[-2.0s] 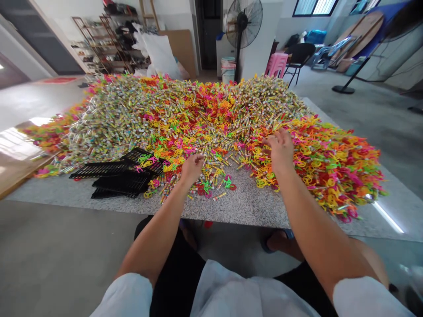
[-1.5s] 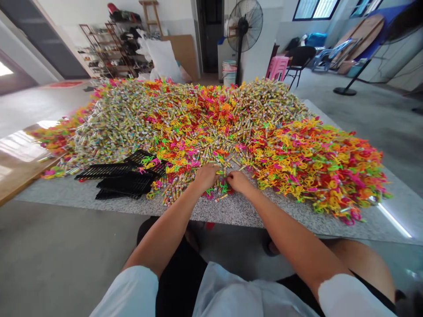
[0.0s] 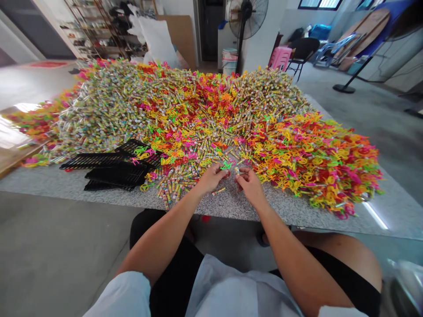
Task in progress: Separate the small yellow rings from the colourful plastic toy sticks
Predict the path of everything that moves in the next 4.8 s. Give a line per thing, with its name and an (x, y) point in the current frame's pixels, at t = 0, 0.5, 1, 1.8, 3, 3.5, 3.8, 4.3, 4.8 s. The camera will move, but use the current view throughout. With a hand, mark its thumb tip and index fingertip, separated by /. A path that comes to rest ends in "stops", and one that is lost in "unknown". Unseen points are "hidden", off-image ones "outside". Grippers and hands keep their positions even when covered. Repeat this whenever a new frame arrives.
green plastic toy topper: (227, 166) (230, 166) (230, 168) (229, 173) (228, 174) (230, 176) (233, 175) (235, 170) hidden
printed toy stick: (237, 172) (238, 173) (241, 174) (236, 177) (236, 178) (236, 180) (237, 179) (244, 173) hidden
left hand: (229, 170)/(228, 171) (230, 170)/(229, 172) (232, 171)/(228, 174) (229, 167)/(228, 175) (229, 167)/(231, 172) (231, 168)/(231, 176) (236, 170)/(230, 177) (228, 166)/(226, 165) (189, 157)/(190, 152)
right hand: (236, 175)/(238, 172) (238, 173)/(237, 174) (239, 174)/(239, 171) (233, 177)/(233, 176) (233, 179)/(232, 178) (232, 180)/(234, 180) (233, 178)/(235, 180) (242, 171)/(245, 173) (228, 161)/(226, 160)

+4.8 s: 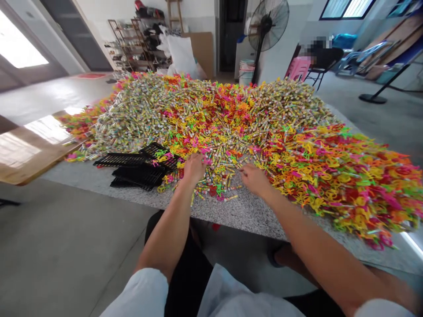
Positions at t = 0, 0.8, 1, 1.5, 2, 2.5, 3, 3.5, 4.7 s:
pink plastic toy topper: hidden (207, 160) (213, 155) (229, 163) (235, 167) (235, 168) (237, 169) (236, 174) (237, 176)
printed toy stick: hidden hidden (232, 169) (239, 175) (242, 176) (243, 178) (245, 178) (246, 178) (244, 181)
left hand: (205, 163)/(207, 158) (205, 163)/(205, 160) (212, 157)/(212, 158) (229, 165)/(226, 166) (233, 168)/(230, 169) (234, 170)/(230, 170) (236, 172)/(233, 172) (239, 176)/(237, 178) (239, 171)/(237, 183)
right hand: (245, 170)/(242, 168) (232, 168)/(234, 167) (234, 171)/(234, 169) (239, 175)/(238, 174) (240, 177)/(240, 175) (241, 181)/(239, 176) (244, 179)/(243, 175) (243, 180)/(244, 176) (240, 182)/(239, 179)

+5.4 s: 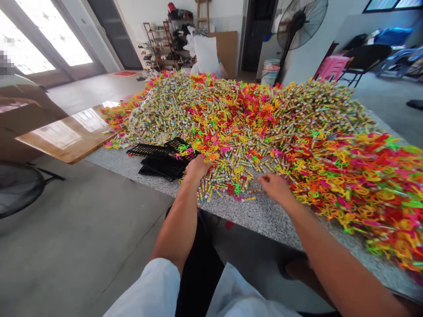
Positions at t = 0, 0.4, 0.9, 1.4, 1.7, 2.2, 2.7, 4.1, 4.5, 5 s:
yellow plastic ring topper: hidden hidden (221, 157) (250, 171) (252, 168) (256, 169) (256, 175) (261, 179) (267, 179) hidden
printed toy stick: hidden (248, 179) (266, 175) (264, 174) (266, 171) (267, 172) (265, 177) (269, 177) (277, 176) hidden
left hand: (211, 164)/(204, 160) (221, 161)/(219, 152) (222, 160)/(220, 158) (251, 174)/(251, 170) (253, 171)/(250, 166) (255, 172)/(255, 170) (257, 174)/(256, 175) (261, 182)/(262, 180) (265, 185)/(270, 179) (235, 162)/(232, 156)
right hand: (261, 177)/(261, 179) (246, 180)/(248, 182) (261, 176)/(261, 177) (260, 173)/(260, 172) (261, 173)/(261, 173) (263, 173)/(262, 175) (264, 175)/(264, 178) (267, 177)/(266, 180) (271, 179)/(274, 183) (337, 170)/(334, 168)

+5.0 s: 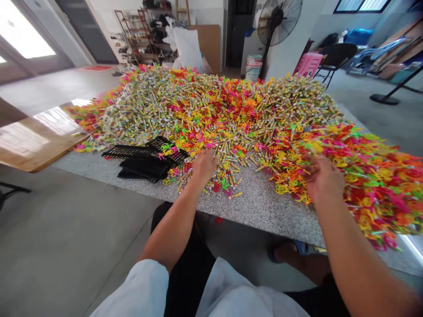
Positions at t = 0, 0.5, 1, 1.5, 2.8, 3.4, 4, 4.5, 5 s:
green plastic toy topper: hidden hidden hidden hidden (252, 178) (258, 183) (258, 185) (259, 190) (256, 193)
printed toy stick: hidden hidden hidden (243, 187) (260, 189) (261, 192) (264, 192) (263, 197) (259, 199)
left hand: (219, 159)/(216, 154) (205, 161)/(203, 150) (209, 164)/(209, 157) (201, 147)/(198, 142) (252, 181)/(249, 177) (257, 183)/(253, 184) (259, 187)/(253, 182) (261, 186)/(257, 188) (260, 187)/(256, 196)
right hand: (310, 160)/(308, 158) (236, 181)/(238, 180) (237, 182)/(240, 178) (245, 188)/(241, 185) (263, 195)/(260, 192) (265, 195)/(263, 195) (270, 194)/(264, 188) (260, 198)/(260, 196) (257, 200)/(256, 196)

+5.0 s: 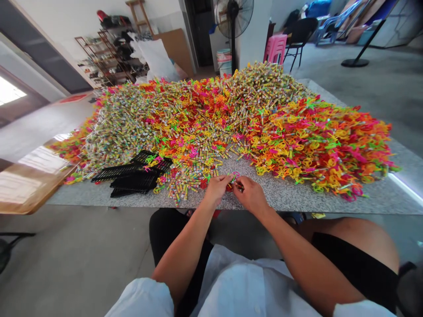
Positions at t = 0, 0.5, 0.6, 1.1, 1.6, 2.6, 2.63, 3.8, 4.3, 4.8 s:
green plastic toy topper: (233, 180) (234, 179) (240, 165) hidden hidden hidden hidden hidden hidden hidden
printed toy stick: (237, 184) (238, 182) (248, 170) hidden hidden hidden hidden hidden hidden hidden
pink plastic toy topper: hidden hidden hidden hidden (192, 152) (212, 163) (212, 164) (218, 161) (243, 144) hidden
printed toy stick: hidden hidden hidden hidden hidden (221, 168) (220, 168) (224, 166) (250, 147) hidden
left hand: (234, 174)/(234, 182) (229, 174)/(229, 182) (216, 169)/(218, 172) (193, 156)/(190, 156) (194, 153)/(191, 154) (212, 163)/(213, 160) (212, 163)/(213, 160) (217, 165)/(220, 172) (206, 162)/(207, 166) (207, 163)/(204, 160)
right hand: (235, 185)/(235, 183) (236, 183)/(237, 181) (245, 170)/(247, 169) (221, 166)/(221, 165) (214, 174)/(218, 171) (217, 167)/(218, 165) (217, 168)/(218, 166) (223, 168)/(222, 164) (249, 146)/(250, 144) (239, 160)/(235, 157)

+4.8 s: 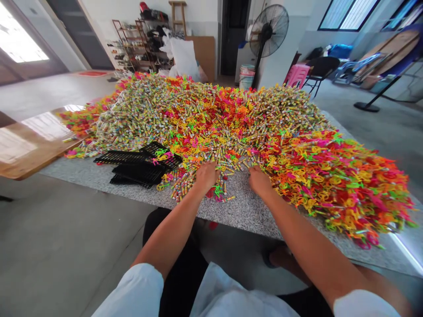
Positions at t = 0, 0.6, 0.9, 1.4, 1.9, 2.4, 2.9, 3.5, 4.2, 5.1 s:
yellow plastic ring topper: hidden hidden hidden (227, 170) (226, 170) (229, 170) (234, 169) (235, 177) (237, 181) (266, 166)
printed toy stick: hidden hidden hidden hidden (240, 162) (239, 165) (241, 171) (242, 175) (246, 176) (273, 162)
left hand: (219, 170)/(216, 167) (229, 158)/(229, 152) (229, 161)/(232, 158) (226, 162)/(222, 169) (227, 172)/(222, 174) (230, 179)/(232, 169) (235, 172)/(236, 174) (235, 173)/(234, 175) (238, 172)/(239, 178) (214, 171)/(213, 171)
right hand: (253, 175)/(248, 171) (243, 184)/(239, 180) (259, 178)/(258, 177) (246, 165)/(247, 164) (237, 164)/(237, 163) (239, 165)/(241, 164) (242, 172)/(242, 171) (242, 176)/(239, 174) (247, 179)/(245, 177) (274, 155)/(272, 153)

